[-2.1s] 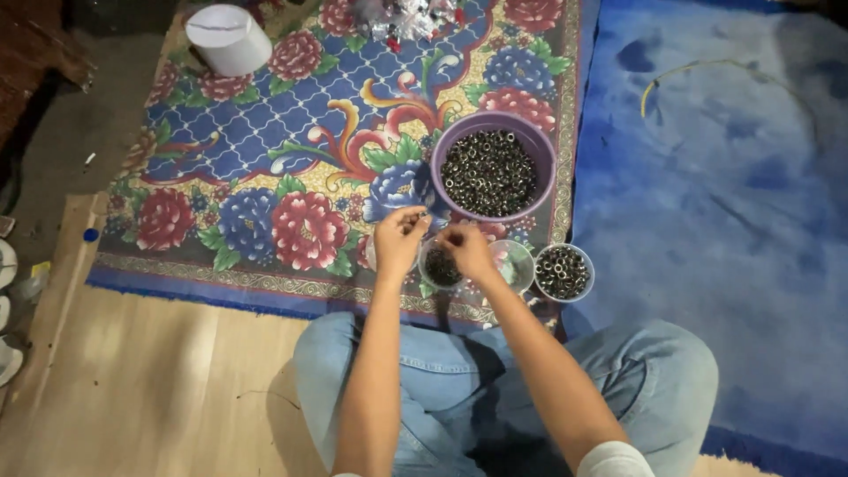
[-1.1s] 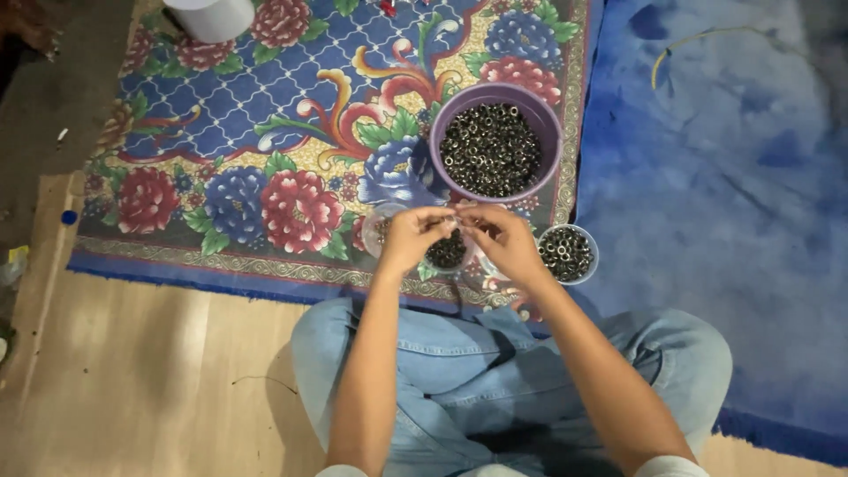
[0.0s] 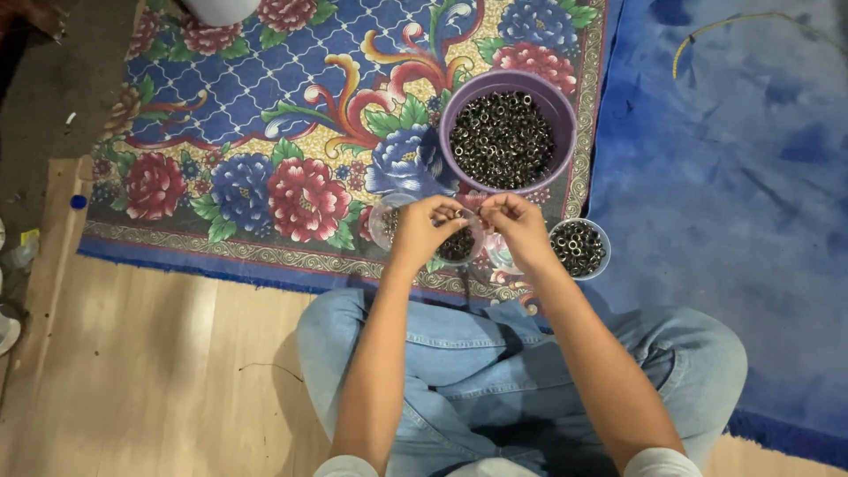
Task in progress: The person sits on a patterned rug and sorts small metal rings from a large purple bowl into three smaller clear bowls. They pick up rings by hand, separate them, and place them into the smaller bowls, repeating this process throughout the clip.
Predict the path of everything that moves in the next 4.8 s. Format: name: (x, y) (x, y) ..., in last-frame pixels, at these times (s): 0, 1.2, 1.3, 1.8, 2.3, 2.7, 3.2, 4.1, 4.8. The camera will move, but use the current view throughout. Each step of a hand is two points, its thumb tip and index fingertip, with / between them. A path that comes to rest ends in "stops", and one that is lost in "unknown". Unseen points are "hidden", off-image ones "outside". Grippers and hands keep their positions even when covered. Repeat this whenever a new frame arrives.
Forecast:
small metal rings: (460, 213) (470, 217) (470, 216) (424, 207) (448, 211) (448, 220) (482, 229) hidden hidden
left hand: (464, 226)/(463, 210) (465, 224)/(470, 214) (464, 224)/(468, 213) (424, 201)/(423, 194) (444, 218)/(446, 207) (445, 222)/(451, 212) (481, 240)/(485, 227) (487, 154)/(495, 152) (478, 154)/(484, 158)
right hand: (482, 214)/(480, 206) (470, 226)/(470, 213) (473, 222)/(474, 208) (422, 224)/(424, 219) (455, 210)/(451, 206) (469, 237)/(464, 227) (486, 230)/(482, 225) (506, 244)/(508, 238) (494, 222)/(497, 216)

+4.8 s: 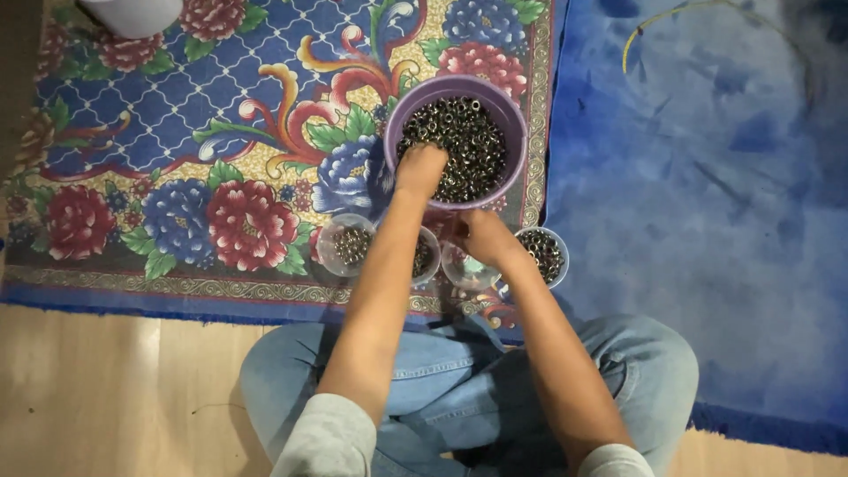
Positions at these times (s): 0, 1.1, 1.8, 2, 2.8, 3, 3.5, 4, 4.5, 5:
small metal rings: hidden (428, 216) (375, 194) (383, 197) (454, 222) (474, 241) hidden hidden hidden hidden
small metal ring: hidden hidden hidden hidden hidden hidden hidden hidden (458, 209) (445, 226)
left hand: (430, 165)/(436, 168) (423, 221)/(420, 211) (372, 193)/(371, 186) (383, 196)/(379, 187) (440, 239)/(444, 225) (432, 234)/(434, 223) (434, 253)/(436, 236) (432, 250)/(436, 236) (439, 234)/(443, 219) (439, 235)/(444, 227)
right hand: (446, 243)/(450, 235) (429, 227)/(424, 216) (384, 236)/(379, 228) (399, 227)/(390, 219) (471, 227)/(465, 221) (474, 246)/(467, 242) (458, 182)/(448, 178) (466, 188)/(458, 189) (466, 203)/(460, 194) (448, 232)/(450, 217)

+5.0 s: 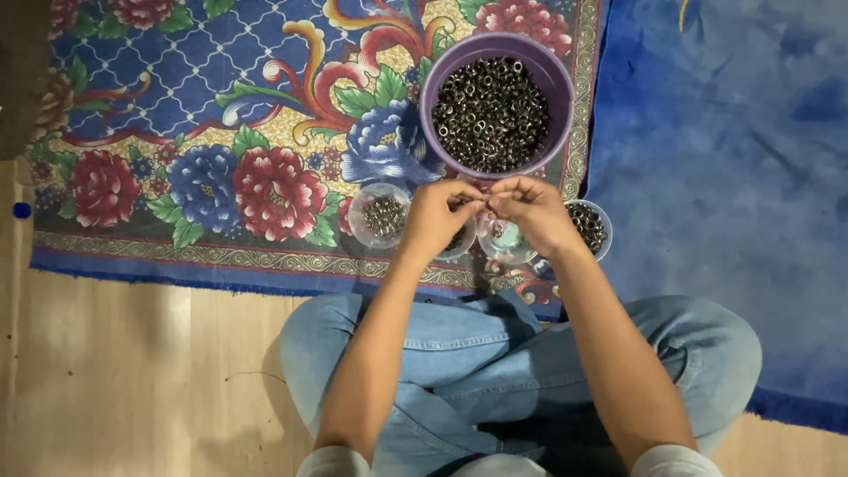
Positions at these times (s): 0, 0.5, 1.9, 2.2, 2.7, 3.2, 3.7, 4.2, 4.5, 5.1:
small metal ring: (486, 197) (501, 215) hidden hidden hidden hidden hidden hidden hidden hidden
small metal ring: hidden hidden (497, 130) (493, 180) (491, 194) stops
left hand: (480, 206)/(486, 198) (470, 201)/(478, 195) (472, 199)/(477, 190) (485, 205)/(489, 174) (486, 200)/(490, 185) (470, 210)/(474, 196) (453, 233)/(454, 224) (450, 226)/(455, 232) (450, 225)/(454, 233) (454, 222)/(459, 225)
right hand: (489, 204)/(491, 188) (501, 220)/(497, 211) (503, 132)/(503, 136) (500, 188)/(498, 190) (493, 193)/(494, 199) stops

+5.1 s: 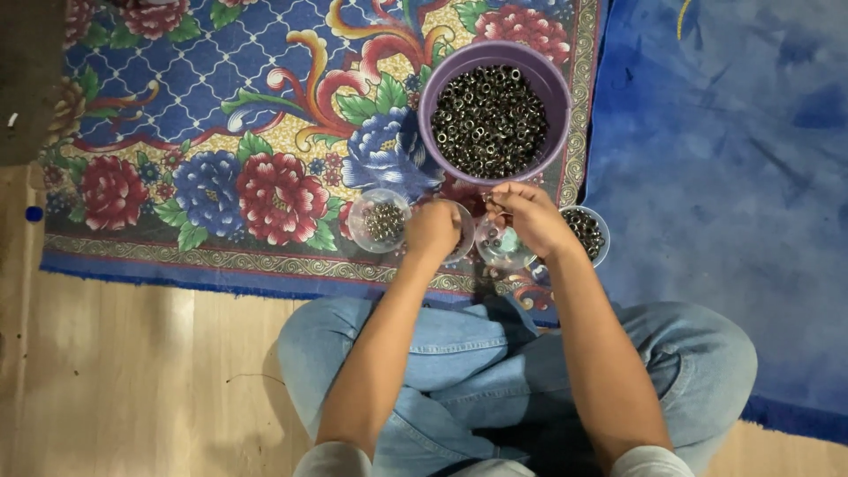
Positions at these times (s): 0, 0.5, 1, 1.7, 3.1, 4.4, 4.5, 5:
left hand: (454, 225)/(459, 228) (381, 219)/(387, 219) (471, 214)/(472, 203) (381, 217)/(375, 220) (473, 217)/(475, 206) (464, 230)/(464, 210) (466, 226)/(467, 206) (464, 212)/(463, 199)
right hand: (494, 197)/(489, 199) (489, 199)/(484, 201) (478, 207)/(474, 209) (487, 201)/(481, 202) (479, 210)/(482, 209) (497, 153)/(493, 154) (501, 156)/(497, 157) (502, 153)/(497, 147)

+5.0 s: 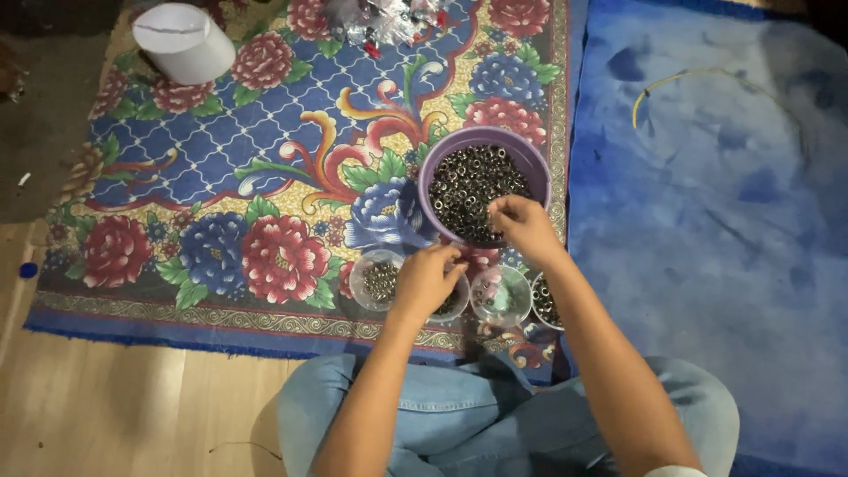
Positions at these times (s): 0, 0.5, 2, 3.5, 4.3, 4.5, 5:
small metal ring: (492, 211) (492, 264) (496, 265) (497, 269) hidden hidden hidden
left hand: (462, 271)/(461, 259) (491, 278)/(495, 256) (493, 276)/(498, 264) (495, 284)/(497, 273) (481, 278)/(483, 270) stops
right hand: (495, 219)/(490, 214) (494, 270)/(490, 268) (499, 271)/(495, 266) (501, 274)/(498, 263) (501, 255)/(498, 246) (489, 224)/(485, 217) (473, 220)/(469, 220)

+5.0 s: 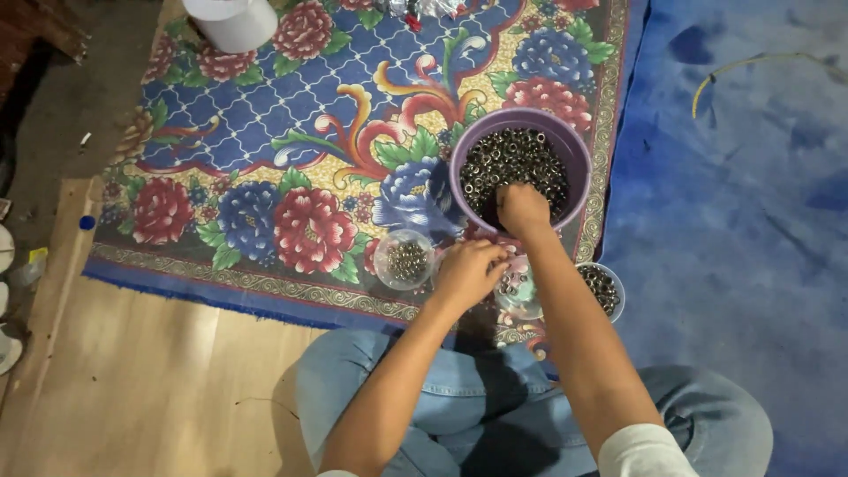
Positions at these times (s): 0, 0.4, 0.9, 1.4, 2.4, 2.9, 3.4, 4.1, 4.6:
small metal ring: hidden (513, 191) (523, 248) (521, 260) (522, 240) (511, 245) (510, 249) (503, 250) hidden
left hand: (504, 268)/(507, 261) (503, 266)/(505, 261) (518, 274)/(524, 244) (517, 268)/(519, 253) (521, 241)/(518, 231) (511, 248)/(509, 240) (506, 255)/(506, 249) (499, 255)/(502, 250) (499, 262)/(501, 254)
right hand: (505, 208)/(501, 207) (517, 187)/(515, 183) (532, 256)/(527, 242) (526, 265)/(522, 252) (524, 276)/(522, 268) (535, 284)/(529, 277) (529, 265)/(522, 258) (525, 274)/(519, 268) (519, 219)/(515, 214)

